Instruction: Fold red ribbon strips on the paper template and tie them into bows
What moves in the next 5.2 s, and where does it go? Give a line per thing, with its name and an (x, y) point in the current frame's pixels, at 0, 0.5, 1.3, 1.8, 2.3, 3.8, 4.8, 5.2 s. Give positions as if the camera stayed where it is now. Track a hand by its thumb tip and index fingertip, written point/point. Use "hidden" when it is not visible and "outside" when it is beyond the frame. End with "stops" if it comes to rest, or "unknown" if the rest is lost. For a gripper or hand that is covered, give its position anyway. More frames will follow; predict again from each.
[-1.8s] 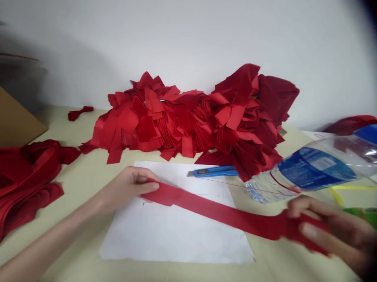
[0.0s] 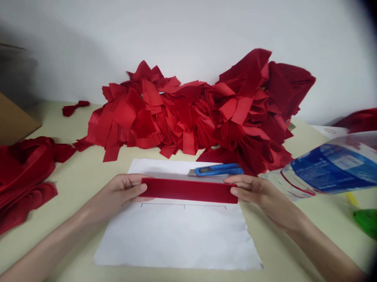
red ribbon strip: (189, 190) (189, 191) (188, 190) (186, 189) (179, 193) (199, 215) (190, 216) (188, 221)
left hand: (154, 187)/(163, 182) (150, 188)/(153, 184) (150, 186)/(160, 183) (149, 184)/(158, 183) (146, 186)/(156, 183) (158, 224)/(181, 210) (159, 227)/(166, 215) (162, 230)/(165, 224)
right hand: (229, 187)/(224, 182) (229, 186)/(229, 184) (228, 180)/(235, 189) (228, 180)/(235, 189) (239, 182)/(230, 186) (235, 220)/(233, 219) (216, 226)/(215, 226) (214, 228)/(214, 229)

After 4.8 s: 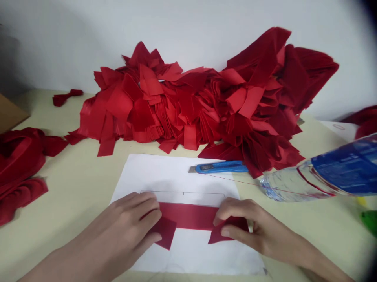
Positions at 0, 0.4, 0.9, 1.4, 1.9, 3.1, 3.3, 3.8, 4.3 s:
red ribbon strip: (191, 217) (189, 222) (187, 221) (187, 221) (187, 222) (184, 220) (184, 220) (178, 220) (180, 220)
left hand: (158, 227)/(165, 215) (161, 231)/(164, 224) (158, 218)/(162, 228) (170, 205)/(169, 218) (172, 204)/(169, 212) (184, 258)/(178, 225) (183, 257)/(178, 225) (170, 242)/(173, 226) (162, 243)/(175, 227)
right hand: (219, 228)/(218, 227) (217, 231)/(217, 231) (215, 225)/(215, 225) (213, 225)/(213, 226) (213, 226)/(211, 226) (211, 222)/(211, 225) (212, 222)/(212, 224) (188, 213)/(181, 209) (205, 203)/(204, 196)

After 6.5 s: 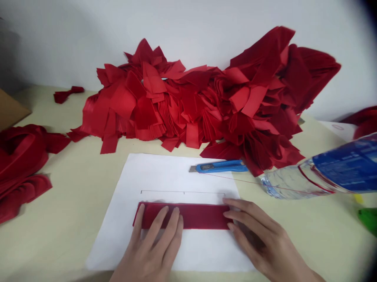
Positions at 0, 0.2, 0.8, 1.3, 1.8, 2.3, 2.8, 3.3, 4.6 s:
left hand: (175, 247)/(182, 222) (176, 247)/(183, 221) (181, 249)/(173, 225) (181, 250)/(176, 225) (179, 250)/(176, 226) (175, 247)/(176, 223) (178, 254)/(170, 219) (178, 254)/(172, 220) (173, 250)/(180, 221)
right hand: (234, 225)/(226, 216) (222, 228)/(217, 213) (202, 222)/(196, 221) (208, 208)/(204, 211) (196, 227)/(188, 226) (198, 226)/(190, 225) (201, 231)/(194, 233) (201, 232)/(194, 231) (237, 238)/(229, 233)

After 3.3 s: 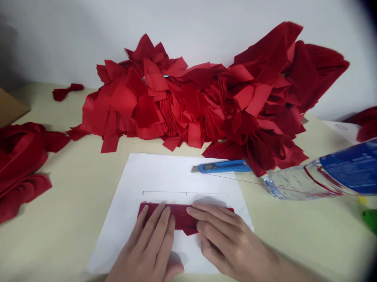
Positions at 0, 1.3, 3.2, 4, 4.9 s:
left hand: (181, 256)/(174, 221) (175, 251)/(183, 222) unknown
right hand: (204, 234)/(196, 233) (241, 240)/(233, 235) (196, 230)/(190, 234) (195, 232)/(192, 236) (194, 213)/(196, 213)

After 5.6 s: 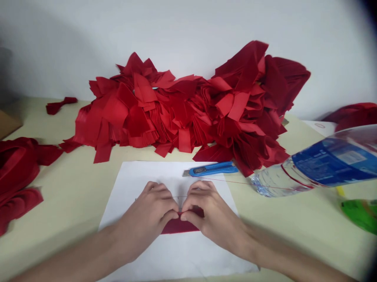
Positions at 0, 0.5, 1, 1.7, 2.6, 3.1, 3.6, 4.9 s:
red ribbon strip: (179, 222) (185, 209) (185, 222) (185, 215) (183, 215) (184, 212) (183, 213) (182, 221)
left hand: (177, 207)/(177, 223) (174, 197)/(173, 208) (180, 229)/(178, 243) (177, 208)/(176, 221) (175, 208)/(175, 216) (167, 216)/(174, 223) (172, 230)/(176, 229) (175, 214)/(173, 228)
right hand: (184, 213)/(186, 221) (209, 205)/(209, 205) (190, 236)/(192, 238) (194, 210)/(190, 217) (188, 205)/(189, 207) (194, 212)/(195, 218) (194, 222)/(190, 221) (187, 218)/(193, 221)

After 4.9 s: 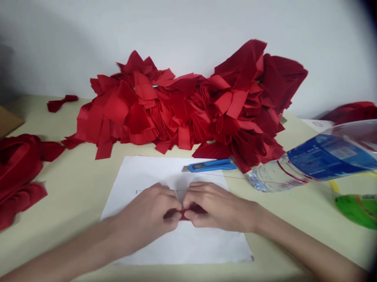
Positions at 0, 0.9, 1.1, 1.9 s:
red ribbon strip: (182, 214) (176, 222) (178, 222) (180, 217)
left hand: (175, 208)/(173, 221) (164, 240)/(165, 236) (166, 243)/(169, 233) (174, 214)/(170, 230)
right hand: (187, 211)/(192, 214) (182, 231)/(183, 230) (187, 239)/(185, 233) (181, 215)/(183, 219)

